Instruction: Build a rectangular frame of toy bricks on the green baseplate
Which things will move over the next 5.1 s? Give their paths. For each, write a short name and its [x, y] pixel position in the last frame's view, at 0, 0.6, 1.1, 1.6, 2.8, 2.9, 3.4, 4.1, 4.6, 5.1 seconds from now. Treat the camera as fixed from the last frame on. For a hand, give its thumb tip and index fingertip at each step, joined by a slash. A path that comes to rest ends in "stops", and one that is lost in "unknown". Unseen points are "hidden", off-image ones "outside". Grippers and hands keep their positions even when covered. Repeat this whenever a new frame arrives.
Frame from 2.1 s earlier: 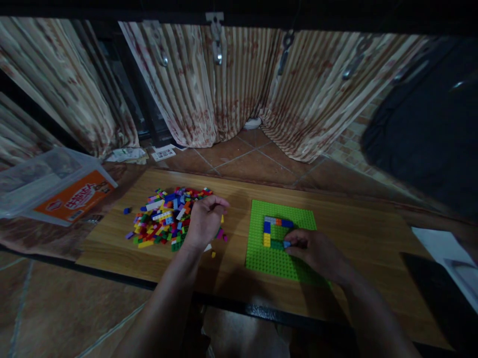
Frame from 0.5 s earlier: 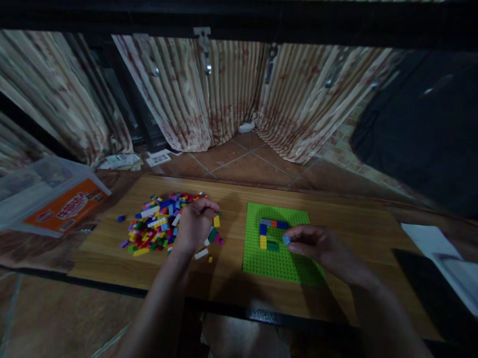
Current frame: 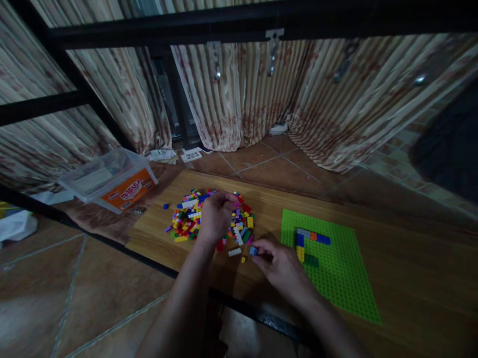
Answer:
long yellow brick: [250, 222] [263, 226] [276, 229] [329, 260] [320, 258] [321, 258] [324, 257] [330, 264] stops
left hand: [232, 205]/[239, 202] [235, 209]/[243, 208] [244, 212]/[253, 214] [292, 245]/[302, 243] [313, 270]/[320, 261] [316, 271]/[319, 264] [319, 268]/[320, 266] [327, 265]/[326, 263] [326, 265]/[327, 266] [324, 264]/[324, 269]
right hand: [255, 256]/[249, 248] [252, 227]/[243, 221] [275, 233]/[273, 231] [332, 264]/[327, 261] [323, 264]/[321, 264] [324, 264]/[322, 265] [326, 266]/[323, 264] [339, 264]/[334, 266] stops

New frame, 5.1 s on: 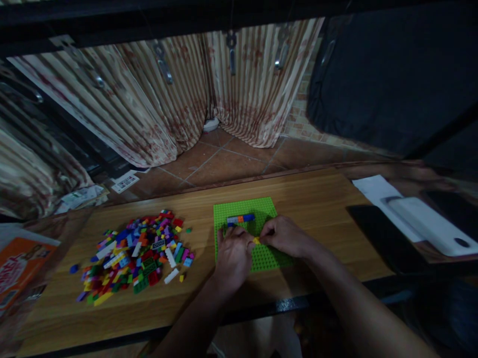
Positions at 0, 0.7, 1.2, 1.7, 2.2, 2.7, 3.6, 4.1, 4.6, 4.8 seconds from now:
left hand: [253, 242]/[255, 246] [253, 243]/[256, 244] [252, 237]/[258, 237] [252, 234]/[256, 234] [248, 234]/[254, 233] [243, 232]/[250, 232] [202, 218]/[209, 213] [168, 217]/[171, 213] [173, 217]/[176, 213] [177, 217]/[179, 213]
right hand: [263, 239]/[260, 243] [262, 236]/[266, 238] [258, 230]/[264, 233] [250, 232]/[253, 236] [247, 231]/[254, 238] [245, 229]/[248, 233] [217, 247]/[216, 252] [185, 270]/[184, 260] stops

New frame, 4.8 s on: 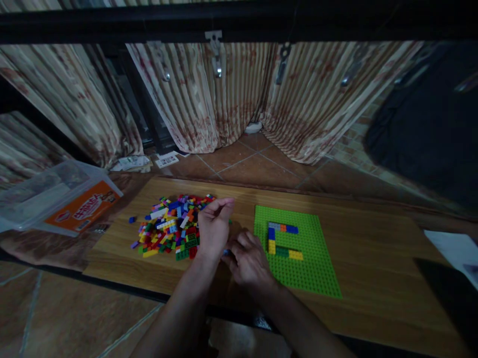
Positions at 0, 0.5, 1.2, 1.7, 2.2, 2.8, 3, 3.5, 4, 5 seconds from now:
small light blue brick: [226, 253] [253, 236] [296, 234] stops
left hand: [234, 204]/[235, 201] [242, 209]/[243, 206] [265, 231]/[271, 231] [264, 232]/[270, 233] [265, 233]/[271, 235] [267, 238]/[274, 238] [268, 237]/[274, 238] [260, 228]/[266, 229] [200, 192]/[205, 193] [157, 188]/[165, 191]
right hand: [224, 257]/[223, 249] [255, 240]/[252, 238] [296, 237]/[292, 234] [302, 230]/[300, 231] [295, 231]/[299, 234] [295, 229]/[298, 236] [296, 229]/[299, 236] [306, 220]/[302, 231] [284, 227]/[284, 233] [217, 250]/[214, 242]

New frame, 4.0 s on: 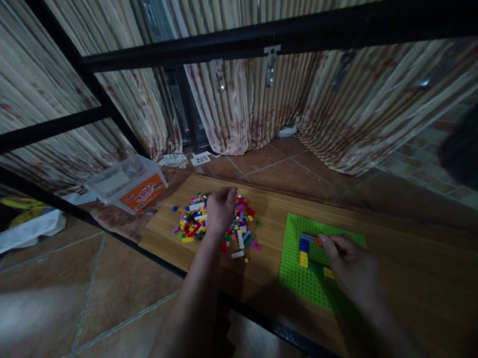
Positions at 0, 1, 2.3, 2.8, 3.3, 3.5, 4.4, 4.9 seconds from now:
dark green brick: [248, 242] [248, 243] [331, 257] [333, 259] stops
left hand: [237, 191]/[240, 192] [204, 183]/[209, 186] [323, 262]/[331, 256] [327, 261]/[334, 253] [331, 266]/[339, 258] [333, 267]/[338, 259] [323, 274]/[334, 265] [323, 271]/[330, 268]
right hand: [322, 239]/[320, 245] [247, 248]/[244, 240] [343, 268]/[335, 257] [338, 258]/[331, 260] [341, 260]/[335, 266] [342, 260]/[338, 270] [339, 258]/[336, 265] [337, 257]/[335, 266]

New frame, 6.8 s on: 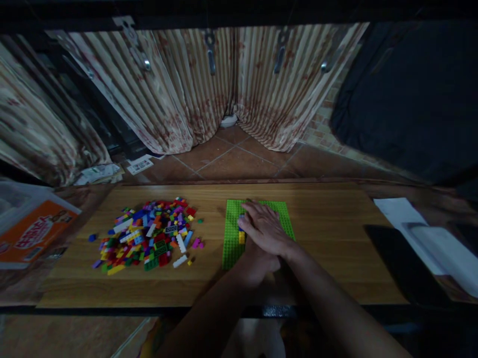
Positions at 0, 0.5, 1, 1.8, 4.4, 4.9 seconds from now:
right hand: [239, 220]/[240, 206] [238, 222]/[241, 207] [253, 210]/[248, 199] [287, 201]/[269, 200] unknown

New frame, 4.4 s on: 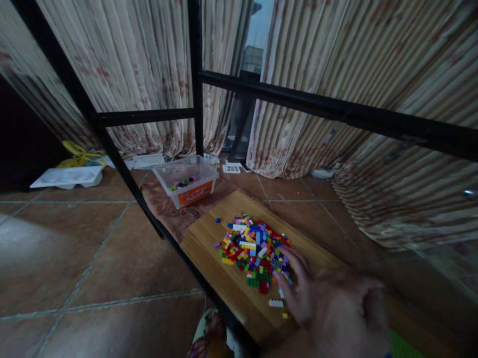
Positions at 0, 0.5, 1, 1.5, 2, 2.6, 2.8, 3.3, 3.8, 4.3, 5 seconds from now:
handful of assorted small bricks: hidden [231, 241] [272, 264] [343, 303] [342, 300] [356, 310] [358, 316] [364, 318] [358, 313] [356, 316] [352, 307]
left hand: [378, 295]/[398, 289] [345, 268]/[359, 262] [336, 260]/[348, 250] [358, 289]/[350, 291] [341, 293]/[341, 290] [359, 303]/[356, 303] [358, 303]/[360, 303] [364, 308]/[364, 308] [360, 302]/[358, 298] [352, 302]/[357, 302] [372, 320]/[359, 298]

